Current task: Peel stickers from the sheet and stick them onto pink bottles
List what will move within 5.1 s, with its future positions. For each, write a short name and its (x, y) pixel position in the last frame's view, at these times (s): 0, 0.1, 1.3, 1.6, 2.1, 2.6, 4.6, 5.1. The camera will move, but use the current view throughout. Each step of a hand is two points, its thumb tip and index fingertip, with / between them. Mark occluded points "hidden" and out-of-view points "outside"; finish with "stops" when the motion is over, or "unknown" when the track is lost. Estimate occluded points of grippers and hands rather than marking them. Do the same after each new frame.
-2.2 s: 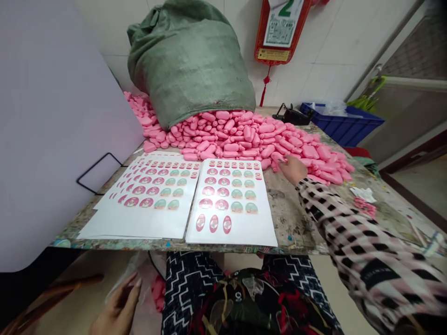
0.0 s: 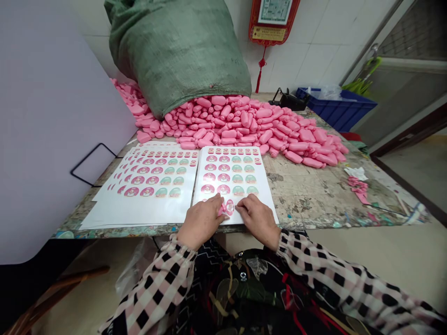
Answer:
pink plastic bottle: (221, 210) (221, 210) (220, 211) (212, 214) (215, 216) (229, 213) (133, 307) (152, 297)
pink oval sticker: (230, 207) (230, 207) (230, 206) (230, 207) (234, 205) (231, 215) (137, 309) hidden
left hand: (226, 216)/(225, 198) (226, 215)/(225, 199) (227, 221)/(227, 198) (220, 223)/(219, 200) (206, 193)/(227, 195) (218, 191)/(240, 194) (147, 287)/(142, 293) (161, 283)/(154, 287)

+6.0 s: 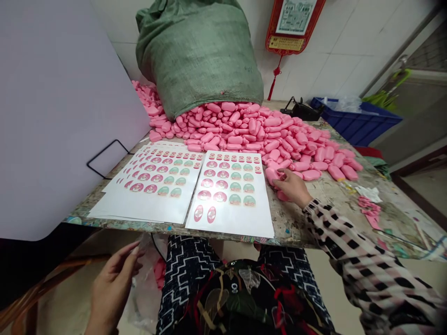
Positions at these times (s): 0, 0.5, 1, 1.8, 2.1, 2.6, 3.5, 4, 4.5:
pink plastic bottle: (274, 177) (229, 222) (198, 230) (211, 259) (190, 228) (203, 218) stops
small thin metal pick: hidden hidden hidden (231, 261) (223, 210) stops
left hand: (141, 252)/(139, 245) (224, 216)/(231, 205) (203, 219)/(207, 213) (219, 277)/(222, 270) (205, 234)/(204, 231) (207, 224)/(211, 209) (206, 225)/(211, 207) stops
right hand: (273, 180)/(277, 172) (235, 225)/(235, 211) (235, 223)/(227, 219) (220, 269)/(215, 254) (228, 214)/(221, 212) (221, 208)/(222, 208) (220, 212)/(222, 213) stops

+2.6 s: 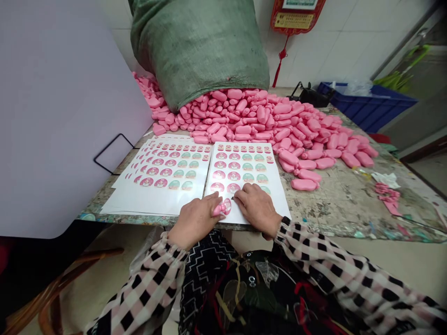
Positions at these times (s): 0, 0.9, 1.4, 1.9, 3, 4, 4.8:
left hand: (224, 215)/(226, 201) (223, 216)/(225, 198) (223, 216)/(225, 197) (223, 216)/(226, 197) (223, 217)/(226, 198) (221, 217)/(225, 194) (218, 187)/(234, 192)
right hand: (236, 199)/(237, 199) (236, 203)/(237, 204) (237, 201)/(238, 202) (238, 202)/(237, 203) (236, 201)/(237, 203) (235, 201)/(240, 206) (241, 205)/(247, 207)

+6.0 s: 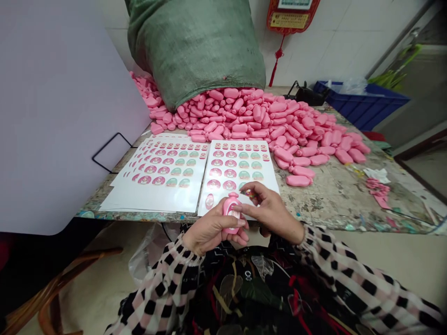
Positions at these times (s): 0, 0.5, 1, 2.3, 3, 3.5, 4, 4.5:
pink plastic bottle: (232, 213) (165, 253) hidden hidden hidden hidden hidden hidden
pink plastic bottle: (298, 181) (292, 179) (278, 181) (196, 194) (197, 196) (199, 201) stops
small thin metal pick: (247, 194) hidden hidden (216, 194) (216, 196) (217, 196) (217, 200) (216, 195)
left hand: (245, 223)/(241, 209) (175, 248)/(177, 247) (203, 234)/(214, 230) (207, 199)/(205, 195) (209, 201)/(208, 192) (211, 207)/(211, 190) (211, 210)/(213, 190) (210, 212)/(213, 189)
right hand: (238, 206)/(240, 195) (291, 183)/(288, 177) (279, 185)/(276, 174) (217, 193)/(220, 194) (218, 194)/(221, 195) (219, 195)/(222, 197) (220, 200)/(221, 201) (219, 195)/(219, 197)

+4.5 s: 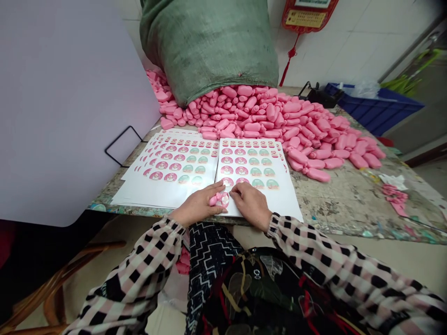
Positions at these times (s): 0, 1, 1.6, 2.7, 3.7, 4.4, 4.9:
pink plastic bottle: (216, 199) (209, 198) (231, 205) (240, 212) hidden hidden hidden
pink oval sticker: (225, 199) (234, 196) (237, 207) (244, 213) hidden hidden hidden
small thin metal pick: (230, 194) hidden hidden hidden hidden (269, 200) (263, 201)
left hand: (225, 211)/(227, 187) (220, 203)/(219, 182) (223, 184)/(243, 188) (257, 221)/(254, 195) (178, 249)/(171, 242) (234, 220)/(235, 202) (238, 222)/(239, 204)
right hand: (234, 193)/(234, 195) (240, 193)/(244, 195) (244, 201)/(249, 203) (251, 210)/(253, 211) (308, 171)/(306, 169) (276, 200)/(273, 200) (269, 202)/(267, 204)

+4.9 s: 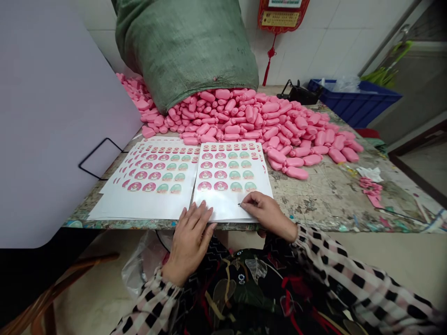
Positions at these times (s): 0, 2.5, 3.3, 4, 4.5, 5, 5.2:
pink plastic bottle: (277, 156) (281, 148) (261, 204) stops
small thin metal pick: (240, 205) hidden (275, 194) (273, 196) (273, 196) (274, 198) hidden
left hand: (213, 229)/(215, 211) (156, 209)/(148, 195) (257, 206)/(255, 204) (264, 208)/(261, 193) (264, 209)/(262, 193) (265, 211)/(266, 191) (266, 213)/(266, 191)
right hand: (245, 205)/(245, 207) (277, 157)/(280, 155) (279, 194)/(277, 195) (276, 195)/(274, 197) (277, 195)/(275, 197) (276, 197)/(275, 200) (273, 198)/(275, 201)

